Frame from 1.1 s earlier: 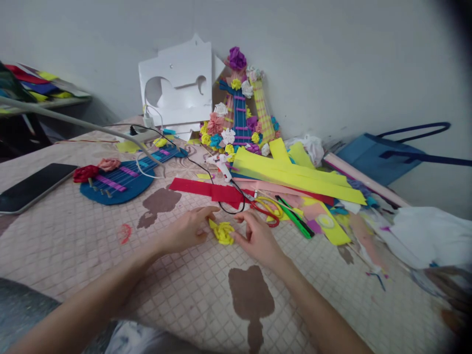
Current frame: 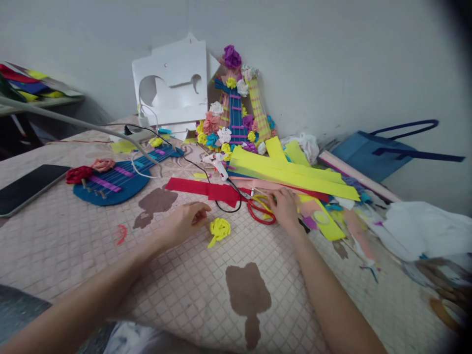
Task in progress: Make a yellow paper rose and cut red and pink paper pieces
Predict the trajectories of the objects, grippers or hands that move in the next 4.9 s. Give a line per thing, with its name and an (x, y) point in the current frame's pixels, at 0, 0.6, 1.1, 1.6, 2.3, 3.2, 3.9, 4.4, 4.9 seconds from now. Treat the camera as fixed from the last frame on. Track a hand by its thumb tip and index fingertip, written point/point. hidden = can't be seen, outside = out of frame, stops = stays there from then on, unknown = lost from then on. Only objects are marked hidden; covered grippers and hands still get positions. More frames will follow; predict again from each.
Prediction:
thin wooden stick: hidden (238, 220) (224, 244) (225, 245) (224, 248) hidden hidden hidden hidden
left hand: (206, 219)/(211, 213) (203, 225)/(209, 213) (201, 245)/(210, 237) (209, 246)/(214, 242) (211, 247)/(213, 247) (211, 247)/(213, 245) (214, 249)/(214, 247) stops
right hand: (272, 197)/(269, 197) (249, 225)/(240, 222) (235, 251)/(223, 246) (237, 255)/(227, 251) (228, 256)/(225, 253) (220, 250)/(219, 251) (220, 253)/(220, 252) stops

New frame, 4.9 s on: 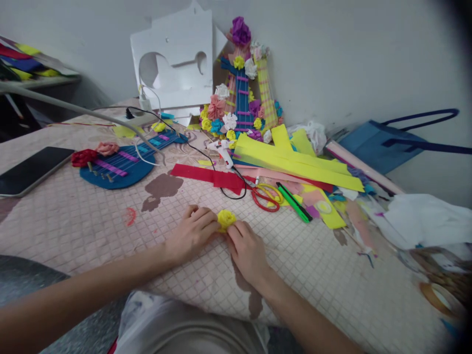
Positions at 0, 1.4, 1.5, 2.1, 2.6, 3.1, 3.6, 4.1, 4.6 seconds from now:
yellow paper rose: (226, 219) (225, 220) (225, 220) (225, 222) (224, 222) (219, 222) (209, 221) stops
white hot glue gun: (221, 148) (221, 148) (221, 148) (221, 148) (221, 148) (221, 148) (221, 147) (239, 141) (239, 214)
left hand: (221, 232)/(220, 230) (220, 230)/(219, 231) (220, 230)/(219, 231) (220, 231)/(220, 230) (217, 234)/(219, 233) (211, 229)/(213, 231) (200, 228)/(202, 231) stops
right hand: (228, 235)/(225, 238) (229, 234)/(226, 235) (229, 233)/(226, 234) (232, 236)/(233, 239) (243, 244)/(238, 247) (283, 195)/(281, 195) (231, 163)/(235, 158) (239, 153)/(239, 156) (245, 232)/(249, 236)

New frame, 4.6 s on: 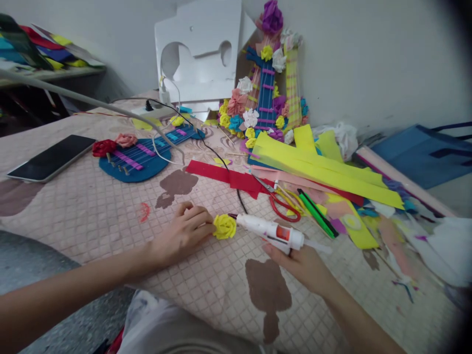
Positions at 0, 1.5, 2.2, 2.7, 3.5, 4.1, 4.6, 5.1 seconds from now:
yellow paper rose: (224, 227) (226, 225) (228, 225) (233, 222) (232, 219) (217, 206) (218, 206) (229, 208)
white hot glue gun: (271, 232) (249, 251) (262, 256) (287, 218) (287, 179) (238, 133) (234, 137) (236, 138)
left hand: (214, 231)/(216, 232) (214, 230)/(221, 226) (216, 229)/(223, 225) (226, 230)/(230, 222) (228, 228)/(237, 207) (214, 216)/(221, 193) (214, 215)/(220, 189) (225, 218)/(233, 191)
right hand: (266, 245)/(269, 250) (255, 255)/(259, 263) (272, 260)/(262, 257) (280, 231)/(276, 220) (279, 192)/(280, 202) (233, 142)/(236, 140) (232, 148)/(236, 144) (255, 172)/(255, 160)

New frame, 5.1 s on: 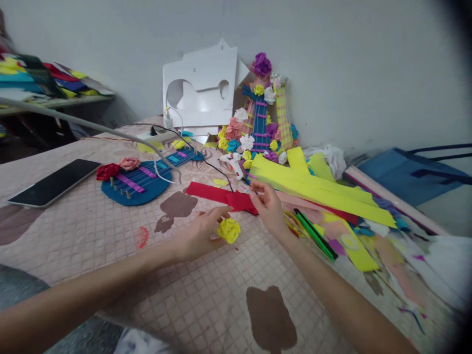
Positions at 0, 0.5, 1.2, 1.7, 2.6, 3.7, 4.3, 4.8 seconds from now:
yellow paper rose: (229, 231) (247, 235) stops
left hand: (225, 242)/(232, 214) (244, 242)/(251, 216) (242, 244)/(249, 218) (242, 244)/(250, 221) (241, 244)/(249, 217) (241, 239)/(246, 219) (244, 248)/(252, 223) (242, 246)/(252, 225)
right hand: (254, 195)/(252, 184) (263, 241)/(263, 223) (252, 245)/(254, 222) (250, 246)/(252, 223) (254, 245)/(254, 226) (255, 241)/(256, 221) (259, 245)/(256, 224) (257, 243)/(254, 225)

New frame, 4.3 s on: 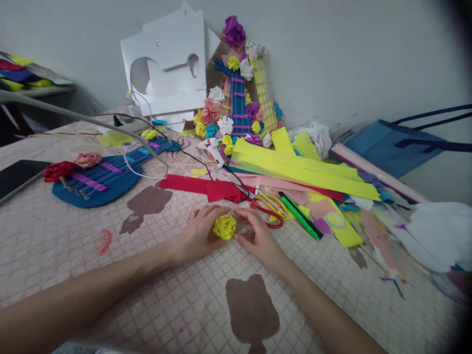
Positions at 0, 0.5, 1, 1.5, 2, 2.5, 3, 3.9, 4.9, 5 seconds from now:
yellow paper rose: (225, 227) (225, 227) (224, 226) (224, 226) (223, 225) (222, 224) (223, 225) (223, 223) (216, 210) (210, 204)
left hand: (223, 240)/(231, 212) (222, 238)/(230, 215) (221, 237)/(230, 214) (221, 237)/(229, 214) (221, 236)/(229, 213) (220, 235)/(227, 210) (219, 235)/(227, 210) (220, 233)/(227, 209) (214, 221)/(222, 197) (210, 213)/(216, 190)

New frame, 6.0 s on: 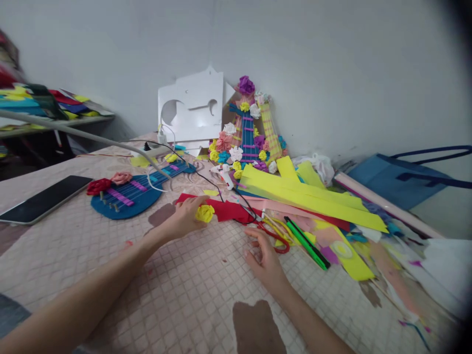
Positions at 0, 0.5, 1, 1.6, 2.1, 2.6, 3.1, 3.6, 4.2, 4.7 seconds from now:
small red paper piece: (232, 212) (232, 212) (232, 212) (232, 212) (232, 212) (237, 213) (235, 212) (232, 213) (232, 237) (235, 237)
left hand: (206, 223)/(209, 200) (205, 221)/(208, 198) (203, 218)/(205, 195) (203, 216)/(204, 193) (204, 218)/(205, 193) (231, 227)/(235, 211) (228, 217)/(231, 216) (226, 221)/(229, 223) (216, 235)/(232, 232) (233, 252)/(237, 245)
right hand: (250, 253)/(245, 233) (249, 251)/(245, 235) (249, 251)/(245, 236) (252, 251)/(262, 263) (249, 249)/(251, 258) (247, 250)/(243, 255) (248, 250)/(245, 257) (248, 250)/(244, 257) (254, 243)/(254, 235) (265, 212)/(262, 213)

